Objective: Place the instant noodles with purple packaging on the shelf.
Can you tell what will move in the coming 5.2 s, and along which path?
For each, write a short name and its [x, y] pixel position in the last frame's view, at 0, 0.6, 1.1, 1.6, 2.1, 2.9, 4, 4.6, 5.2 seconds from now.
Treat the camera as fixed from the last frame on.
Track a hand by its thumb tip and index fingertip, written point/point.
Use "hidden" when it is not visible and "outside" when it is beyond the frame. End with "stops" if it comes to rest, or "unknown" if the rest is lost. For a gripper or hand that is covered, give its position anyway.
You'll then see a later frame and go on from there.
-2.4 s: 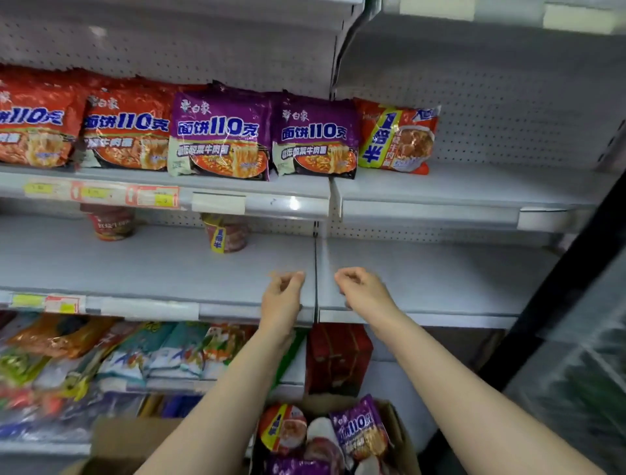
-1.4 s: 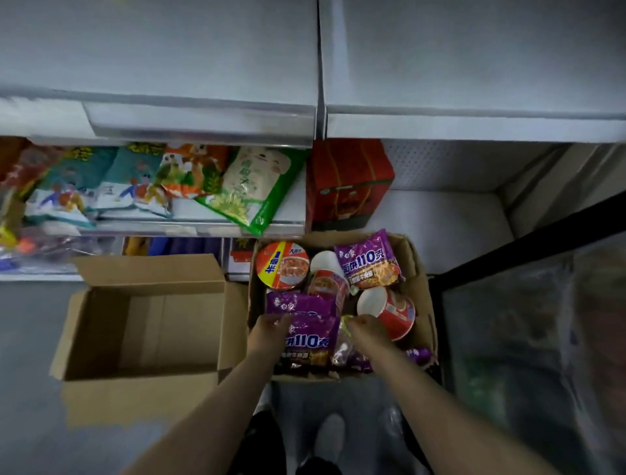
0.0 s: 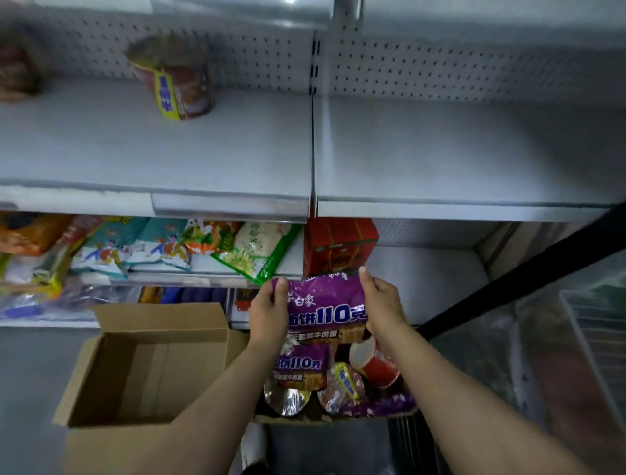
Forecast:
purple instant noodle packet: [323, 309] [353, 226] [397, 141] outside outside outside outside outside outside
left hand: [282, 279]/[291, 293] [274, 185]/[285, 200] [281, 110]/[288, 140] outside outside outside outside [382, 32]/[361, 38] [352, 309]/[342, 316]
right hand: [361, 267]/[349, 285] [389, 209]/[390, 208] [495, 100]/[474, 115] outside outside outside outside [454, 41]/[446, 41] [408, 298]/[399, 309]

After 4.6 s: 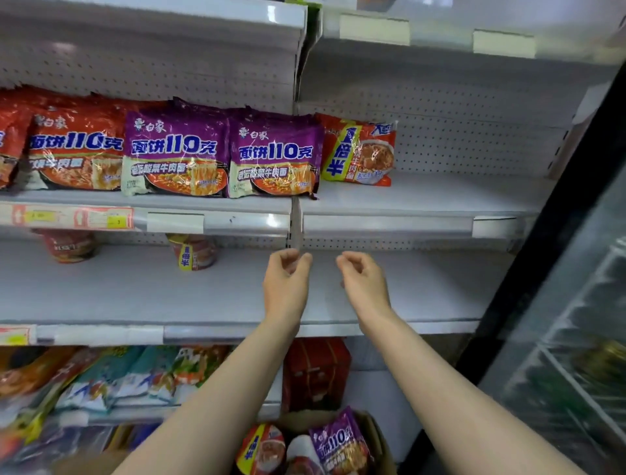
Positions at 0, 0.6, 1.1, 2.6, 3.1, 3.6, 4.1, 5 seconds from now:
purple instant noodle packet: hidden outside outside outside outside [314, 421] [306, 370] [291, 226]
left hand: [308, 254]/[301, 254] [318, 427]/[311, 436] outside outside outside [284, 397]/[284, 412] [258, 357]/[259, 366] [248, 210]/[231, 216]
right hand: [341, 255]/[340, 253] [362, 412]/[359, 425] outside outside outside [340, 394]/[339, 405] [347, 342]/[336, 351] [324, 227]/[330, 216]

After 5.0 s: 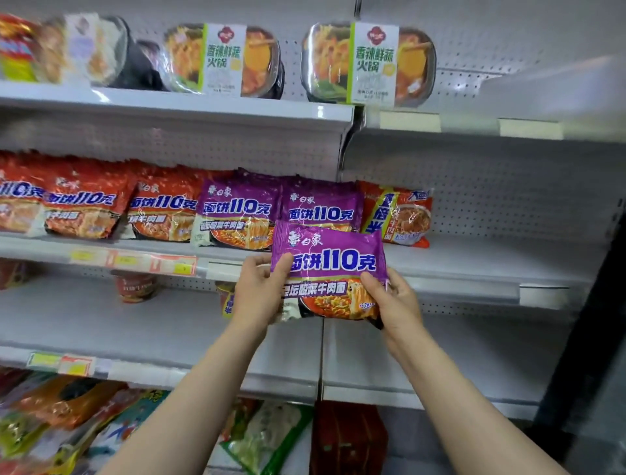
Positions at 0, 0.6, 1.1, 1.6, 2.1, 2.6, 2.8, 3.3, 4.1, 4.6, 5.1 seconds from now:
purple instant noodle packet: [329, 272] [316, 215] [318, 221] [317, 221] [316, 217] [321, 222] stops
left hand: [292, 255]/[277, 260] [296, 217]/[277, 192] [296, 224]/[276, 198] [305, 242]/[284, 217] [330, 238]/[311, 224] [354, 322]/[343, 318] [359, 373]/[348, 372] [363, 468]/outside outside outside outside
right hand: [359, 275]/[365, 265] [344, 218]/[355, 214] [341, 221]/[352, 218] [342, 228]/[358, 224] [362, 236]/[369, 233] [383, 314]/[384, 314] [390, 369]/[391, 370] outside outside outside outside

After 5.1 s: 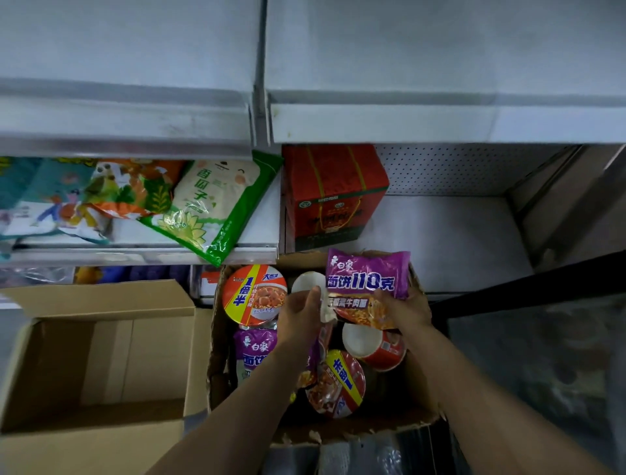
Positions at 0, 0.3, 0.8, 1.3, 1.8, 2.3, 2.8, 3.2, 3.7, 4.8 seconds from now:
purple instant noodle packet: [365, 287] [370, 283] [364, 215] hidden hidden hidden hidden hidden hidden hidden
left hand: [318, 284]/[318, 295] [311, 270]/[306, 274] [186, 185]/[241, 224] unknown
right hand: [371, 289]/[384, 283] [389, 293]/[393, 276] [503, 183]/[475, 178] unknown

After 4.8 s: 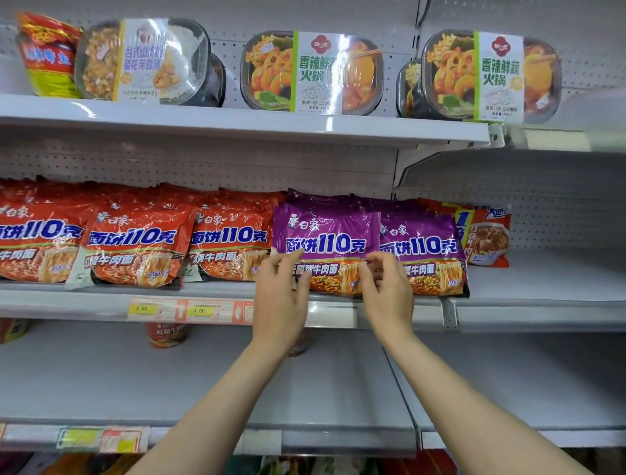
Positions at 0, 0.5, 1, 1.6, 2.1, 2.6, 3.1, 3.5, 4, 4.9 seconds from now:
left hand: [307, 271]/[301, 249] [327, 278]/[321, 263] [330, 262]/[319, 253] [339, 282]/[330, 271] [375, 382]/[372, 382] outside outside outside outside [425, 458]/[419, 470]
right hand: [363, 263]/[366, 258] [356, 274]/[346, 269] [354, 267]/[347, 266] [370, 290]/[363, 284] [422, 386]/[412, 379] outside outside outside outside outside

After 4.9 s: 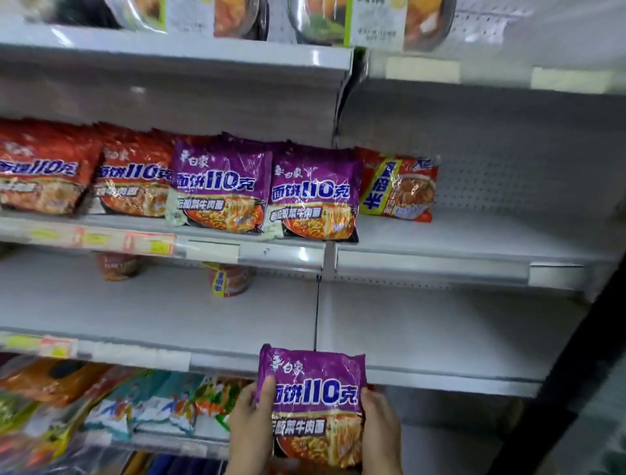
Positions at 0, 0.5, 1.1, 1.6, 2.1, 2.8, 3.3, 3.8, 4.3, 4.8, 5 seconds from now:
purple instant noodle packet: [313, 196] [313, 196] [313, 196] [317, 184] [311, 188] [307, 179] [302, 175] [295, 139] [295, 139] hidden hidden
purple instant noodle packet: [312, 406] [299, 323] [277, 232] [227, 225] [201, 218] [197, 214] [212, 216] [274, 215] [317, 204] [325, 182] [321, 185]
left hand: [275, 373]/[277, 384] [222, 300]/[232, 312] [251, 228]/[249, 231] [197, 221]/[203, 225] [174, 212]/[178, 217] [171, 209]/[177, 213] [186, 211]/[191, 212] [239, 205]/[241, 210] [264, 196]/[261, 200] [270, 175]/[270, 180] [269, 178]/[268, 184]
right hand: [356, 396]/[348, 406] [365, 296]/[358, 307] [351, 206]/[343, 215] [335, 199]/[327, 192] [304, 210]/[303, 196] [287, 219]/[291, 204] [295, 209]/[292, 207] [336, 206]/[338, 209] [381, 200]/[379, 205] [385, 182]/[378, 184] [381, 188]/[375, 189]

